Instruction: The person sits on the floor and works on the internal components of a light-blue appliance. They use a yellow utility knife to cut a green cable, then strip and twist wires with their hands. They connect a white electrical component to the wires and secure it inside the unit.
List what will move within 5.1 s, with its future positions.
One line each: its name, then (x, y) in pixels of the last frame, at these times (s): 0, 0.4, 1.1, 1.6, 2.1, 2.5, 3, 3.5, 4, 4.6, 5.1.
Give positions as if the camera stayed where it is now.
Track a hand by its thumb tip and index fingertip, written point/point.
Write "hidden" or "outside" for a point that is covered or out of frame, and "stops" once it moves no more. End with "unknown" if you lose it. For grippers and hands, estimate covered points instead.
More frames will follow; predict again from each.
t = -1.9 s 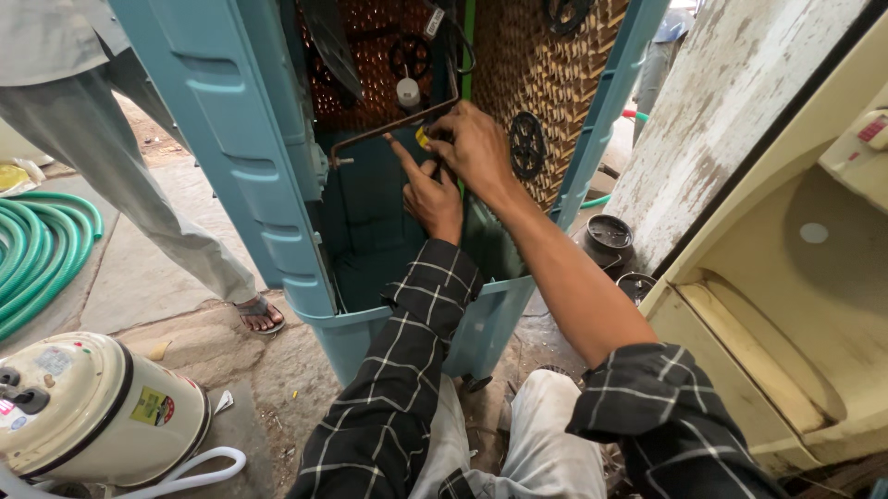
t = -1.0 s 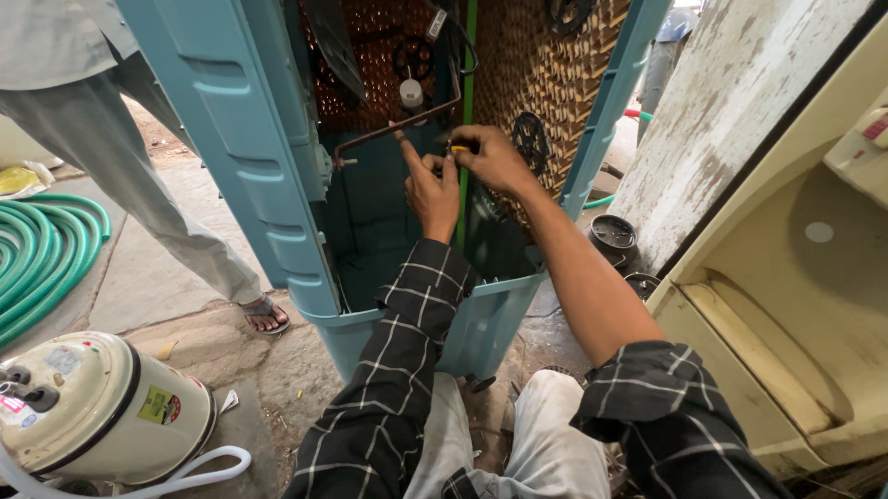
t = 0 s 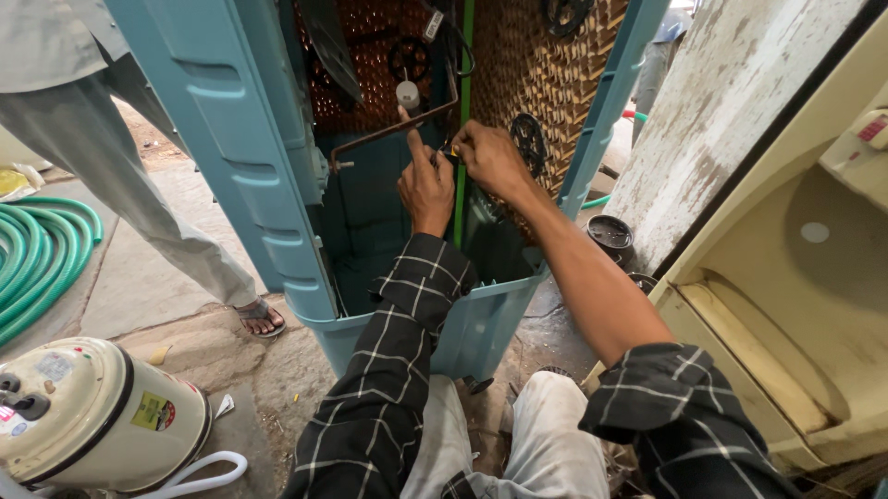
yellow electrical tape roll: (455, 154) (441, 145) (415, 118) (396, 120) (421, 136) (431, 127) (444, 117) (457, 108) (456, 116) (459, 80) (453, 67)
left hand: (443, 142)/(408, 106) (430, 144)/(386, 120) (417, 143)/(370, 122) (411, 140)/(359, 120) (412, 136)/(368, 110) (417, 134)/(378, 107) (424, 126)/(384, 99) (441, 114)/(409, 87) (445, 120)/(408, 96) (442, 93)/(385, 69) (457, 97)/(401, 65)
right hand: (458, 141)/(458, 137) (446, 140)/(444, 135) (423, 134)/(418, 107) (399, 132)/(409, 109) (424, 138)/(424, 127) (428, 127)/(427, 119) (447, 114)/(445, 107) (450, 116)/(457, 111) (458, 119)/(463, 114) (456, 86)/(460, 80) (451, 73)/(459, 66)

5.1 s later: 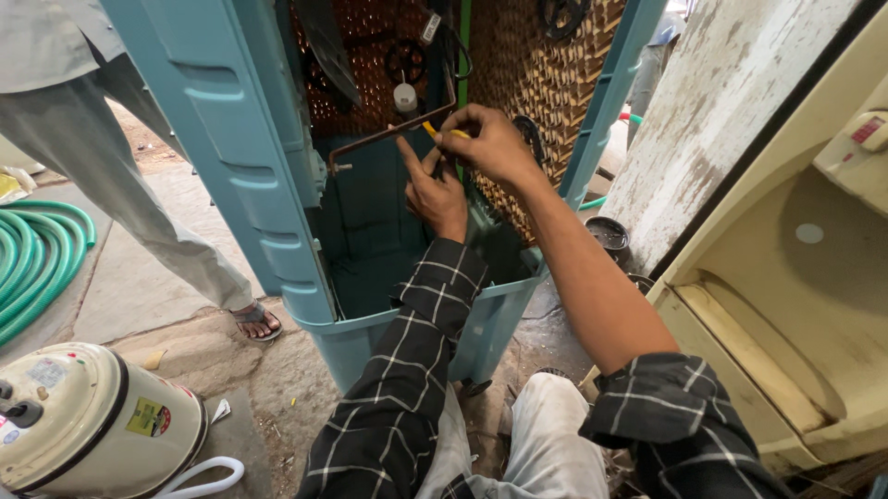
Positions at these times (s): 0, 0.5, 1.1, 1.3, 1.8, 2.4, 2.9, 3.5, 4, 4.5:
yellow electrical tape roll: (441, 133) (429, 138) (446, 144) (448, 147) (463, 155) (462, 173) (463, 170) (454, 162) (454, 195) (461, 190)
left hand: (446, 156)/(391, 132) (436, 159)/(382, 132) (457, 151)/(396, 137) (454, 158)/(389, 139) (451, 160)/(379, 133) (448, 166)/(367, 130) (451, 171)/(366, 128) (439, 173)/(351, 125) (438, 165)/(384, 127) (443, 162)/(420, 149)
right hand: (440, 140)/(448, 131) (433, 152)/(436, 120) (467, 144)/(459, 124) (465, 152)/(460, 134) (469, 159)/(473, 141) (471, 159)/(476, 114) (470, 172)/(460, 157) (462, 155)/(459, 152) (459, 174)/(460, 156) (464, 171)/(471, 155)

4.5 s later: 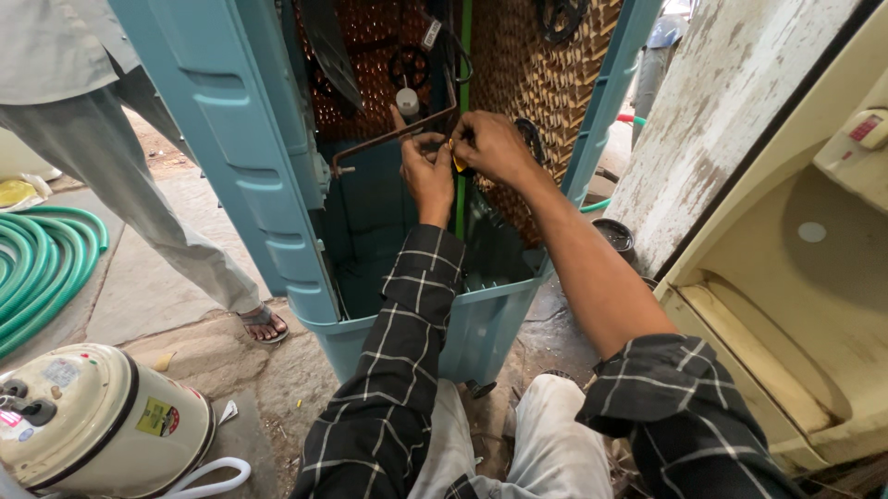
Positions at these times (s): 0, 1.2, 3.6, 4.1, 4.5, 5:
yellow electrical tape roll: (458, 162) (506, 309) hidden hidden hidden hidden
thin black wire: hidden (450, 156) (463, 196) (467, 197) (471, 197) (475, 198)
left hand: (446, 145)/(431, 136) (443, 139)/(426, 120) (471, 141)/(478, 146) unknown
right hand: (459, 150)/(464, 139) (502, 297)/(505, 293) unknown

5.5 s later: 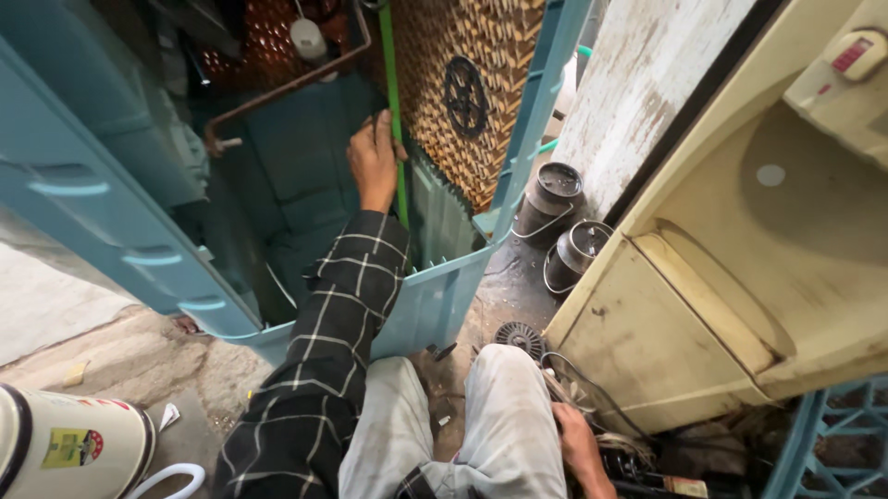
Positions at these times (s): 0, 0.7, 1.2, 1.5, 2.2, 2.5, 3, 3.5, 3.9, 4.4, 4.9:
black electrical tape roll: hidden (564, 372) (483, 376) (468, 379) (456, 385) (458, 387) (459, 385) (459, 382) (457, 396) stops
thin black wire: (394, 173) (385, 207) (375, 243) stops
left hand: (384, 111)/(398, 124) (414, 223)/(380, 192) (470, 390)/(449, 328) (466, 400)/(439, 336) (465, 402)/(444, 364) (465, 403)/(445, 369) (465, 402)/(443, 365) (465, 399)/(442, 361) (469, 407)/(434, 343) (464, 411)/(458, 342) (458, 416)/(460, 362)
right hand: (548, 423)/(544, 400) (546, 384)/(569, 350) (477, 387)/(489, 350) (483, 391)/(478, 365) (468, 395)/(470, 388) (473, 394)/(478, 390) (486, 383)/(480, 378) (478, 379)/(482, 376) (475, 390)/(480, 376) (459, 400)/(455, 377) (455, 407)/(451, 382)

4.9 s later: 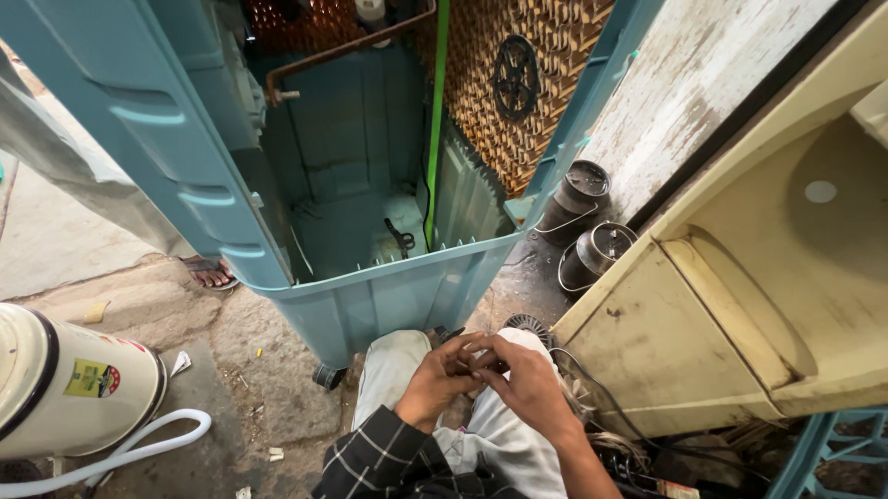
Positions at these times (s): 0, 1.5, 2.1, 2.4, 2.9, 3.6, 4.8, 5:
black electrical tape roll: (479, 362) (509, 310) (473, 128) (452, 113) (443, 111) (446, 112) (386, 92) (382, 87)
thin black wire: (426, 187) (426, 187) (426, 187) (408, 126) (393, 118) (391, 118) (383, 140) (382, 141)
left hand: (476, 385)/(480, 335) (468, 277)/(483, 231) (421, 120)/(406, 82) (422, 122)/(401, 81) (413, 119)/(387, 71) (416, 118)/(374, 57) (412, 117)/(360, 60) (405, 114)/(359, 65)
right hand: (477, 373)/(475, 350) (507, 302)/(506, 297) (456, 125)/(461, 115) (438, 111)/(441, 100) (427, 114)/(433, 103) (432, 116)/(436, 104) (383, 118)/(403, 86) (369, 103)/(398, 80)

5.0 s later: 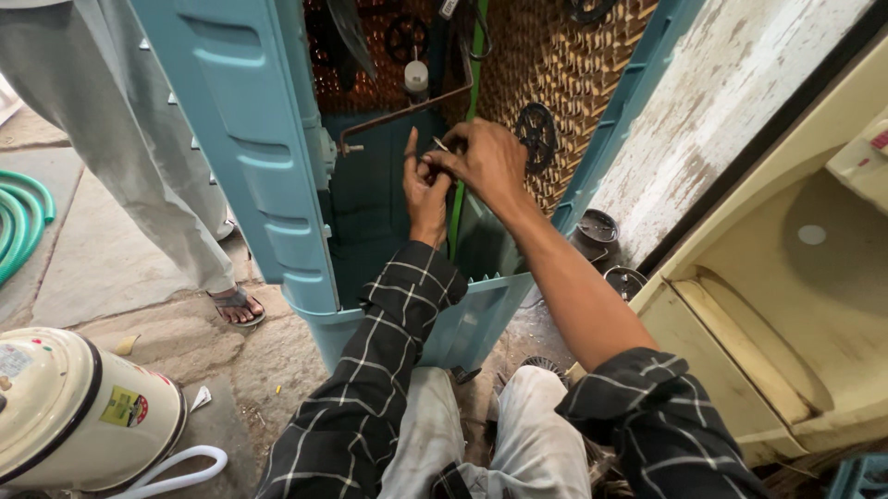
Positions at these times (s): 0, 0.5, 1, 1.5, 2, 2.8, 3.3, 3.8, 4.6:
black electrical tape roll: (440, 147) (454, 155) (464, 160) (452, 144) (443, 141) (460, 152) (430, 134) (442, 138) (456, 147)
thin black wire: (454, 187) (451, 172) (453, 173) (460, 177) (458, 166) (442, 155) stops
left hand: (453, 167)/(416, 130) (449, 167)/(412, 134) (448, 164)/(400, 123) (449, 166)/(402, 125) (450, 161)/(399, 127) (437, 155)/(397, 119) (445, 157)/(400, 123) (441, 151)/(397, 119) (446, 156)/(404, 122)
right hand: (430, 158)/(452, 142) (462, 133)/(476, 124) (471, 162)/(481, 152) (462, 144)/(463, 142) (466, 152)/(457, 131) (473, 154)/(480, 145) (453, 145)/(449, 126) (455, 154)/(456, 130) (464, 156)/(460, 146)

